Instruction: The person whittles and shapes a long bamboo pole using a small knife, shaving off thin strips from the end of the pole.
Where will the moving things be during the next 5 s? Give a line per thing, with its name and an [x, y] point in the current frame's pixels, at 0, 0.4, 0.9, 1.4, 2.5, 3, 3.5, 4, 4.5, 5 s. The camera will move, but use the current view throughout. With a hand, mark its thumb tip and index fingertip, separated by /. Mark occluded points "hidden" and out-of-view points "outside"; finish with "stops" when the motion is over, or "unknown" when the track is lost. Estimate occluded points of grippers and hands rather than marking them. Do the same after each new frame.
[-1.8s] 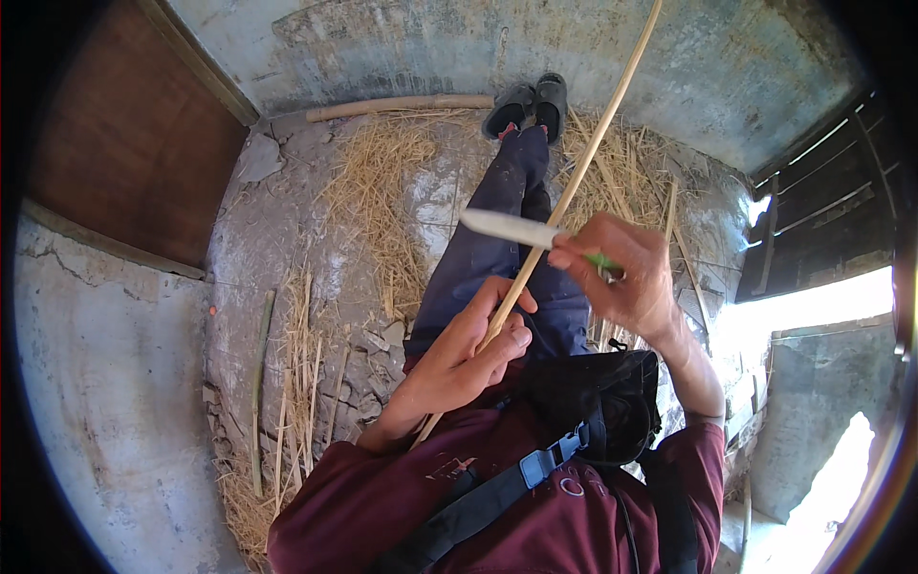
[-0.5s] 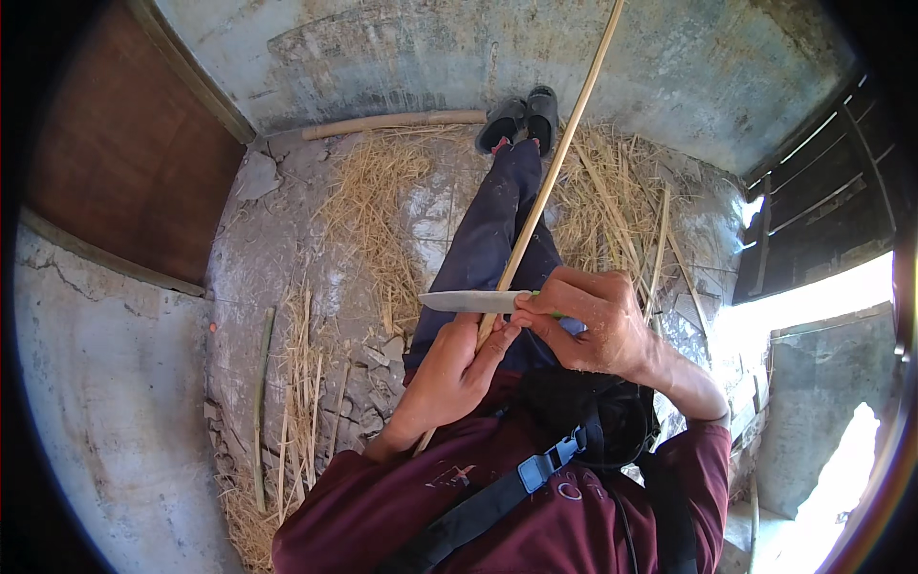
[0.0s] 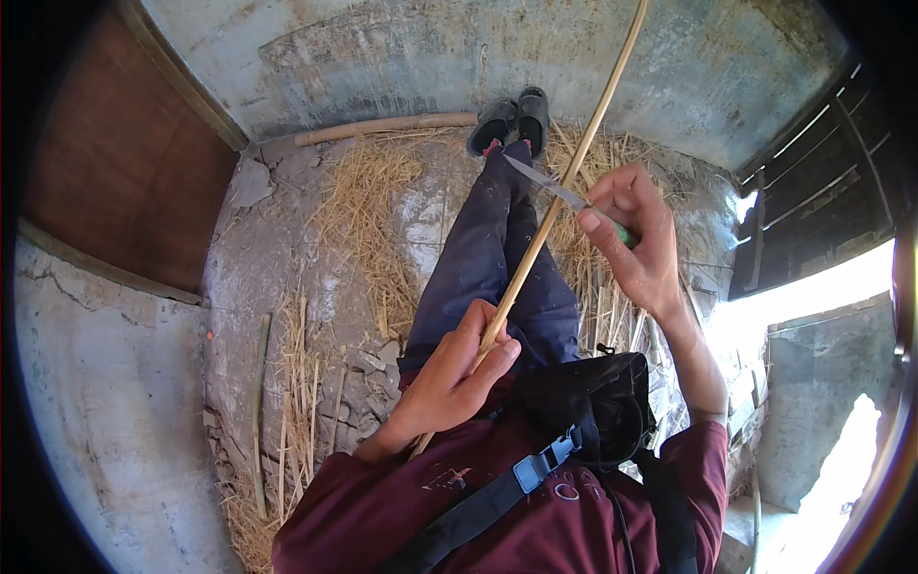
long bamboo strip: [552, 215] [559, 219] [547, 225] [554, 219] [545, 192] [558, 205] [584, 220] [582, 214] [535, 208] [543, 205]
small green-handled knife: [574, 201] [589, 151] [513, 297] [525, 279] [533, 226] [612, 130] [684, 97] [707, 93] [663, 112] [529, 266]
left hand: [514, 343]/[497, 344] [510, 355]/[500, 362] [500, 350]/[496, 359] [503, 347]/[503, 356] [493, 340]/[478, 346] [500, 346]/[484, 352] [519, 351]/[504, 351] [508, 356]/[495, 359] [494, 311]/[491, 341] [500, 298]/[510, 329]
right hand: [577, 218]/[593, 192] [565, 194]/[590, 156] [534, 313]/[550, 304] [539, 302]/[554, 294] [548, 239]/[567, 239] [615, 127]/[630, 134] [684, 100]/[694, 106] [705, 93]/[713, 93] [672, 139]/[676, 124] [547, 293]/[545, 276]

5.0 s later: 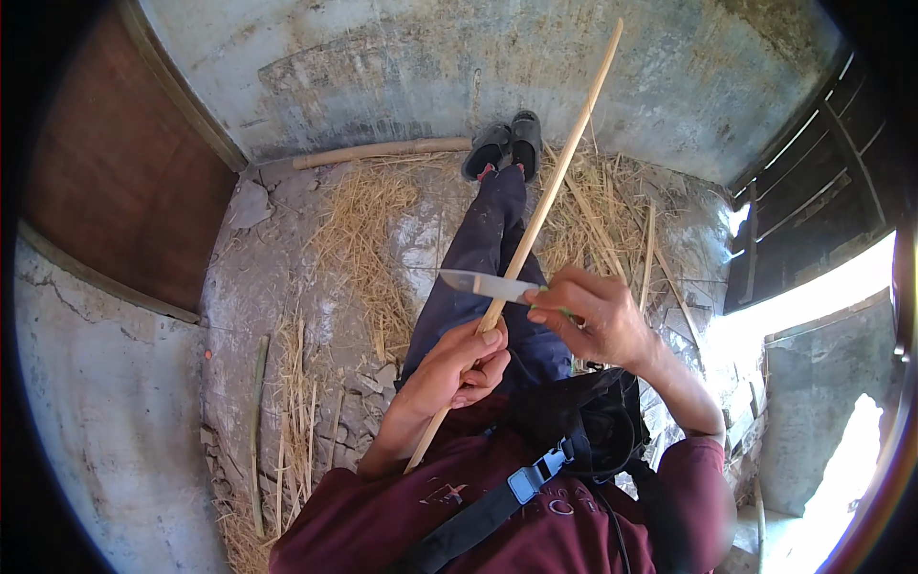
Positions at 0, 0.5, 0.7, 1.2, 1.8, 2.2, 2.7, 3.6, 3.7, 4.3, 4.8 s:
long bamboo strip: [532, 232] [541, 236] [540, 237] [549, 248] [561, 233] [572, 233] [558, 221] [571, 216] [565, 217] [556, 221] [552, 217]
small green-handled knife: [519, 291] [502, 326] [516, 299] [536, 261] [505, 345] [499, 351] [495, 342] [577, 244] [528, 298] [505, 334] [510, 320]
left hand: [491, 322]/[502, 352] [511, 361]/[506, 366] [516, 387]/[493, 382] [491, 385]/[484, 395] [458, 363]/[467, 402] [487, 374]/[488, 396] [482, 371]/[492, 368] [486, 370]/[486, 385] [485, 370]/[485, 382] [483, 372]/[481, 369] [482, 367]/[478, 374]
right hand: [537, 317]/[534, 301] [522, 348]/[521, 334] [527, 326]/[536, 293] [528, 295]/[540, 243] [516, 367]/[524, 349] [513, 373]/[523, 354] [508, 361]/[523, 349] [582, 275]/[595, 269] [551, 326]/[560, 314] [520, 355]/[526, 341] [523, 340]/[529, 327]

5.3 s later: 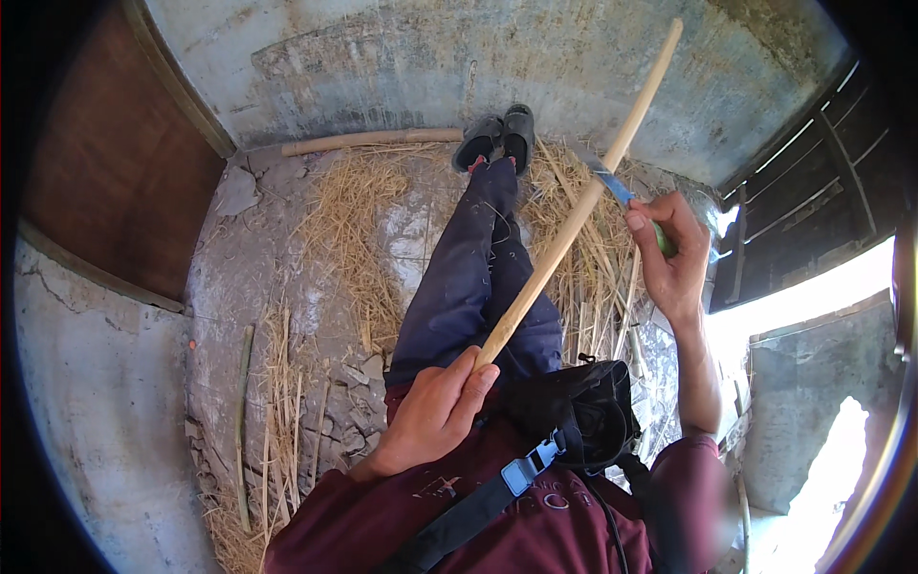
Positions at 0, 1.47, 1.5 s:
small green-handled knife: [624, 197] [555, 259] [538, 278]
right hand: [625, 216]/[632, 220] [587, 271]/[595, 260] [568, 295]/[577, 282]

